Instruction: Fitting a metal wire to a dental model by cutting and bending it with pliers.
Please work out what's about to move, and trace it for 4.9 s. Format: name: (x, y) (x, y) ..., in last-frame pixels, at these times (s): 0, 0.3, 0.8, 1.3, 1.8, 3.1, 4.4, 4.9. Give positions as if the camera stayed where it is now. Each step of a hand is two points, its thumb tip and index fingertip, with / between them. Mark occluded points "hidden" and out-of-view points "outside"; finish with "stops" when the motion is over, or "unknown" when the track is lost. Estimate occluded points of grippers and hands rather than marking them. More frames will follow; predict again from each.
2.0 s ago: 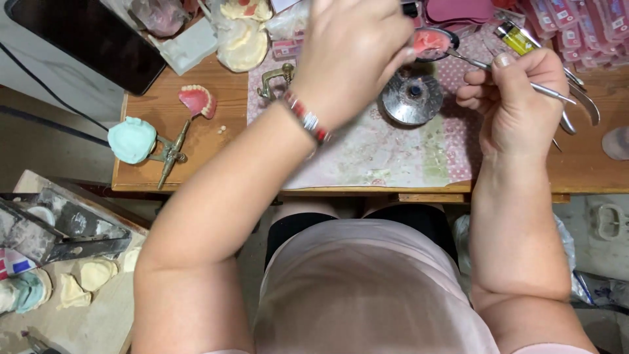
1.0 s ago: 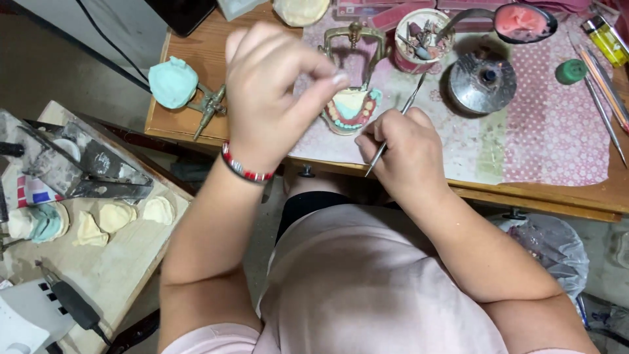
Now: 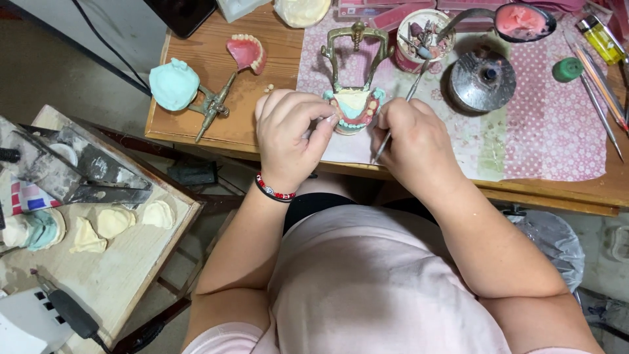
metal wax spatula: (401, 112) (402, 131) (600, 17) (613, 18) hidden (553, 126) stops
wooden drawer with wires and small instruments: hidden hidden hidden hidden hidden (314, 173) (303, 221) (303, 221)
wooden drawer with scissors and hand tools: (541, 203) (541, 203) (541, 203) (541, 203) (541, 203) (534, 205) (516, 265) (516, 265)
red and black wire cutters: hidden hidden hidden hidden hidden hidden (554, 220) outside
left hand: (334, 112)/(335, 113) (335, 112)/(335, 112) (336, 115)/(333, 117) (359, 136)/(344, 110) (347, 128)/(349, 113) (308, 199)/(302, 175) (306, 309)/(305, 288) (446, 329)/(440, 310)
right hand: (378, 129)/(387, 126) (399, 122)/(408, 115) (556, 11)/outside (598, 11)/outside (581, 127)/(588, 120) (525, 223)/(519, 210) (560, 248)/(563, 240) (607, 279)/(603, 270)

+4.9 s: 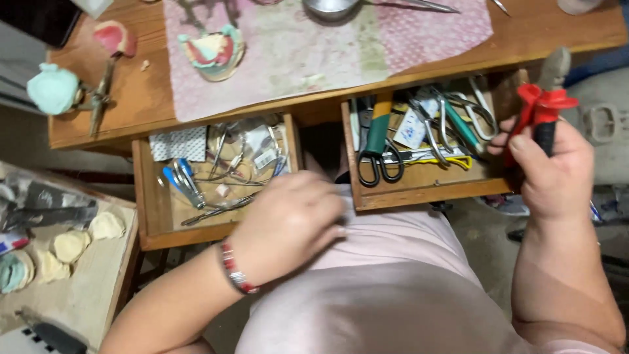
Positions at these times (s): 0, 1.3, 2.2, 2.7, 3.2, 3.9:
red and black wire cutters: (541, 106) (593, 134) (586, 131) (587, 132) (575, 134) (575, 84)
hammer with wooden handle and green grip: (379, 123) (379, 123) (472, 125) (478, 161) stops
left hand: (349, 230)/(337, 213) (409, 183)/(399, 169) (457, 153)/(465, 128) (399, 120)/(403, 112) (422, 213)/(374, 213) (319, 170)/(310, 212)
right hand: (514, 135)/(512, 130) (567, 168)/(553, 154) (557, 166)/(547, 157) (557, 167)/(549, 159) (541, 169)/(539, 170) (523, 142)/(523, 123)

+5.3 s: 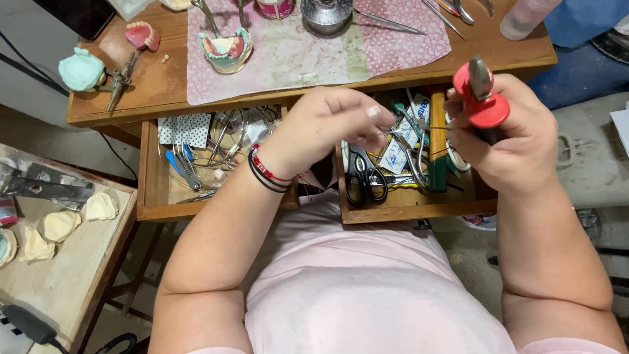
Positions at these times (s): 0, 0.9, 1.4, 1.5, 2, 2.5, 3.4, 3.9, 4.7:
red and black wire cutters: (483, 101) (481, 107) (488, 115) (472, 124) (408, 157) stops
long loop of metal wire: (423, 129) (416, 134) (353, 94) (343, 96) (322, 52) (317, 64) (320, 68) stops
left hand: (377, 110)/(391, 122) (378, 139)/(371, 147) (341, 124)/(353, 113) (338, 132)/(351, 114) (360, 152)/(373, 120) (366, 156)/(383, 128) stops
right hand: (450, 125)/(454, 121) (454, 128)/(459, 121) (454, 142)/(459, 131) (441, 157)/(449, 144) (435, 179)/(402, 163) (435, 179)/(400, 157) (432, 181)/(405, 167) stops

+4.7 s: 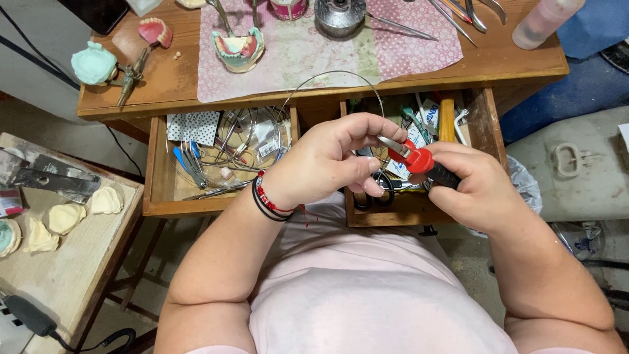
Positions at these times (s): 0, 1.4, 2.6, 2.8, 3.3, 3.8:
red and black wire cutters: (417, 159) (490, 151) (515, 145) (455, 165) (400, 155) (407, 167)
long loop of metal wire: (336, 71) (372, 68) hidden hidden hidden hidden
left hand: (377, 163)/(396, 135) (452, 121)/(451, 131) (394, 155)/(398, 152) (388, 163)/(384, 156) (264, 228)/(259, 234) (239, 223)/(238, 227)
right hand: (441, 187)/(414, 171) (505, 172)/(490, 130) (517, 183)/(536, 155) (456, 191)/(466, 181) (394, 193)/(411, 174) (428, 234)/(440, 194)

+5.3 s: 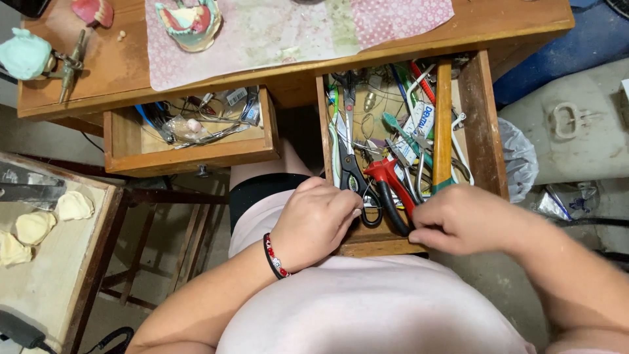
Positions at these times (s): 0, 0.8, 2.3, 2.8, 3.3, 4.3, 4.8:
wooden drawer with wires and small instruments: (192, 128) (192, 128) (192, 128) (192, 128) (192, 128) (177, 107) (178, 66)
wooden drawer with scissors and hand tools: (411, 152) (411, 142) (411, 142) (411, 142) (411, 142) (391, 74) (388, 56)
long loop of metal wire: hidden (399, 57) (389, 97) (501, 46) hidden hidden hidden
short piece of metal wire: hidden hidden (368, 174) (272, 159) (321, 180) hidden hidden
left hand: (355, 206)/(352, 209) (350, 195)/(350, 199) (360, 179)/(385, 164) (270, 153)/(276, 143) (316, 179)/(317, 180) (234, 181)/(238, 178) (227, 128)/(231, 127)
right hand: (410, 238)/(436, 233) (473, 96)/(473, 93) (464, 157)/(462, 146) (560, 124)/(557, 111) (432, 120)/(435, 116) (414, 85)/(442, 67) outside

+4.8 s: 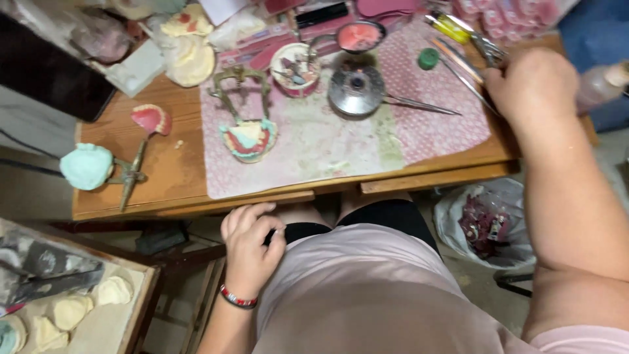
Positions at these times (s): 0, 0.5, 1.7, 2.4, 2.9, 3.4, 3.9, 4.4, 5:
short piece of metal wire: hidden hidden (275, 183) (270, 192) (285, 191) (288, 192) (295, 196) (298, 220) (296, 209)
steel bending pliers: (491, 51) hidden (294, 169) (291, 196) (290, 195) (293, 198) (298, 203) (297, 221) (290, 209)
left hand: (278, 233)/(282, 232) (255, 215)/(262, 219) (279, 194)/(270, 178) (264, 201)/(258, 204) (272, 199)/(264, 200) (275, 201)/(267, 201) (282, 206)/(278, 202) (277, 226)/(280, 224) (282, 219)/(279, 218)

